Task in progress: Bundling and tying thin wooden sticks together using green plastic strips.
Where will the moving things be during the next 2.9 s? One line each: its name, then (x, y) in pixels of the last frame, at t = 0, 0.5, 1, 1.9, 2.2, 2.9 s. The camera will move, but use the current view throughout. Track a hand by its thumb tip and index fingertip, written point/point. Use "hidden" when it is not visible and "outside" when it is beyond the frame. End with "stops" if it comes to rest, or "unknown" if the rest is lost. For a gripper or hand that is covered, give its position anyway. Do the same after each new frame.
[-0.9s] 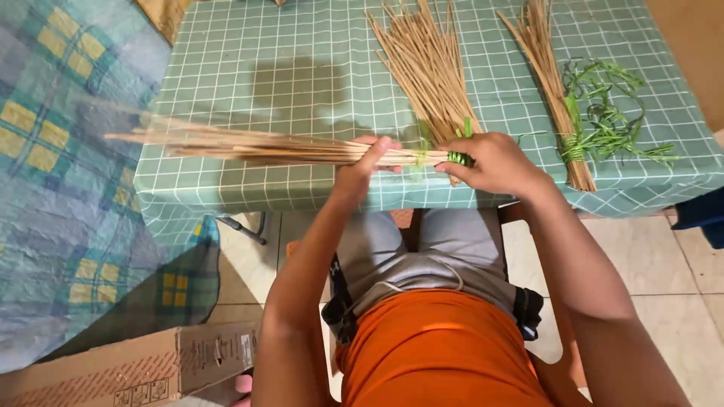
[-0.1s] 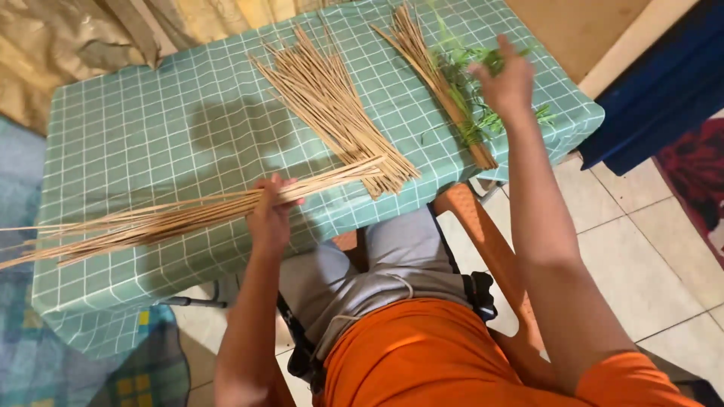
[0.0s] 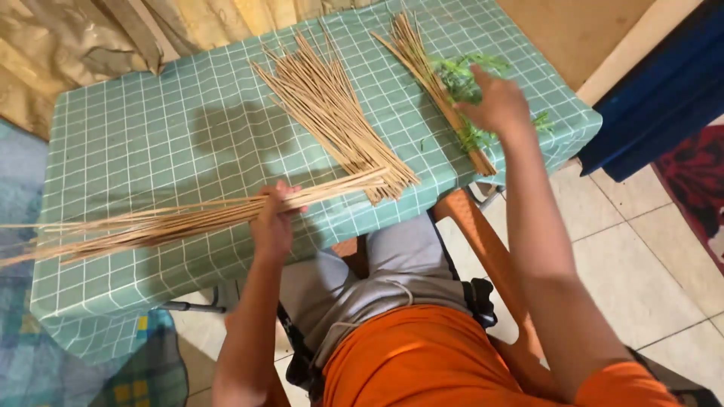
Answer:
bundle of thin wooden sticks: (206, 216) (197, 214) (298, 97) hidden hidden hidden
stick bundle with green tie: (441, 96) (441, 96) (441, 96) (441, 96) (441, 89) (280, 158)
left hand: (282, 188)/(278, 193) (305, 184)/(307, 189) (272, 173)/(285, 169) (279, 174)/(282, 173) (282, 176)/(282, 175) (310, 182)/(313, 176)
right hand: (453, 101)/(471, 61) (320, 230)/(313, 196) (356, 152)/(357, 124) (426, 120)/(442, 118) (456, 127)/(471, 123) (357, 154)/(359, 139)

